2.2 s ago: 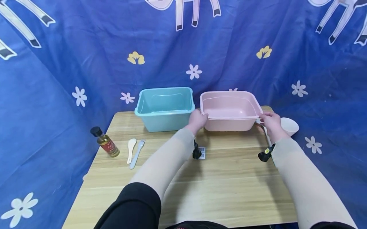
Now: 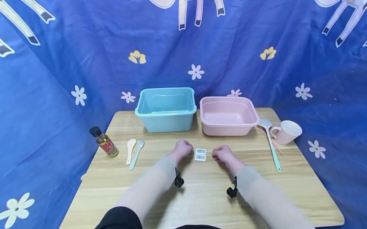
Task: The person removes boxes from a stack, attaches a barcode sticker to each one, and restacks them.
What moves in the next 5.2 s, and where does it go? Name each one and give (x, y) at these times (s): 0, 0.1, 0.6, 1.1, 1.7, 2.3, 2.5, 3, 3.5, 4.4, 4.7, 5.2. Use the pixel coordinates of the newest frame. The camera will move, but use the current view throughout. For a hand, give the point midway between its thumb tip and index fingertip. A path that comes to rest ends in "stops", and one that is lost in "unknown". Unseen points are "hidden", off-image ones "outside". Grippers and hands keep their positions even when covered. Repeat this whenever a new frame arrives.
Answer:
white barcode sticker: (201, 151) (201, 151) (201, 151) (201, 151) (201, 151) (200, 149) (200, 147) (200, 141) (200, 142) (197, 145) stops
white barcode sticker: (200, 158) (200, 158) (200, 158) (200, 158) (201, 158) (200, 156) (201, 155) (201, 149) (200, 150) stops
pale blue sticker backing sheet: (201, 155) (201, 155) (201, 155) (201, 155) (200, 154) (200, 153) (201, 151) (200, 145) (199, 147) (198, 148) stops
right hand: (204, 153) (200, 154) (195, 156) (195, 156) (195, 156) (194, 153) (192, 151) (193, 144) (192, 141) (188, 146) stops

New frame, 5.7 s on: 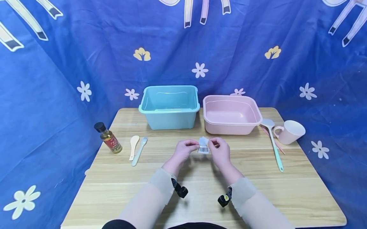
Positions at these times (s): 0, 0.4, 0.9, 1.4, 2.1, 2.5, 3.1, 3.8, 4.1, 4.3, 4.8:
white barcode sticker: (206, 142) (209, 139) (210, 139) (212, 138) (214, 137) (212, 138) (210, 139) (202, 142) (201, 143) (200, 143) (194, 142)
white barcode sticker: (204, 150) (204, 151) (204, 151) (203, 150) (199, 153) (196, 156) stops
pale blue sticker backing sheet: (203, 145) (204, 146) (204, 147) (204, 146) (200, 149) (196, 152) stops
left hand: (190, 146) (190, 147) (189, 147) (188, 147) (185, 149) (182, 153) (180, 152) (191, 139) (190, 142) (190, 143) (181, 142)
right hand: (199, 142) (204, 140) (205, 140) (208, 138) (211, 136) (209, 137) (206, 137) (196, 142) (193, 145) (191, 146) (188, 139)

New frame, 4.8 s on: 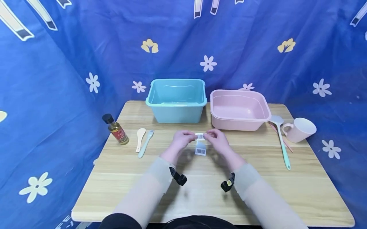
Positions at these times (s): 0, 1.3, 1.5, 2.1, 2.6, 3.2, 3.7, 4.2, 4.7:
white barcode sticker: (200, 137) (178, 121) (178, 120) (177, 120) stops
left hand: (187, 137) (165, 122) (165, 120) (166, 120) stops
right hand: (194, 135) (172, 121) (171, 120) (171, 119) stops

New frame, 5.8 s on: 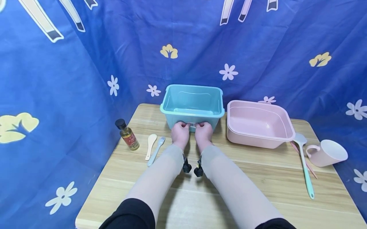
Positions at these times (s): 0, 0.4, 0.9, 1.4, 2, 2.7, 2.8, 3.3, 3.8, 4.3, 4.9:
left hand: (180, 125) (180, 125) (180, 126) (181, 126) (180, 127) (180, 128) (180, 127) (180, 130) (182, 137) (200, 162) (202, 162)
right hand: (186, 125) (187, 125) (188, 127) (185, 127) (186, 127) (186, 128) (185, 127) (185, 130) (206, 137) (210, 165) (211, 162)

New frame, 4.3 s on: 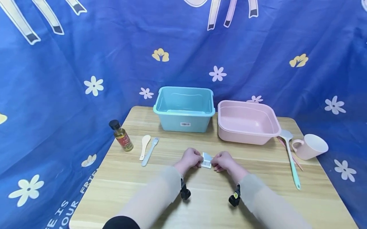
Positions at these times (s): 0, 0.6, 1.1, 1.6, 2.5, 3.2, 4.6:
white barcode sticker: (206, 164) (210, 164) (217, 158) (217, 155) (212, 155) (215, 155) (218, 153)
pale blue sticker backing sheet: (206, 160) (209, 159) (215, 154) (216, 151) (210, 150) (211, 151) (205, 147)
left hand: (193, 159) (195, 160) (202, 157) (202, 153) (202, 153) (202, 154) (192, 149)
right hand: (202, 162) (203, 159) (211, 152) (213, 149) (203, 156) (207, 154) (214, 154)

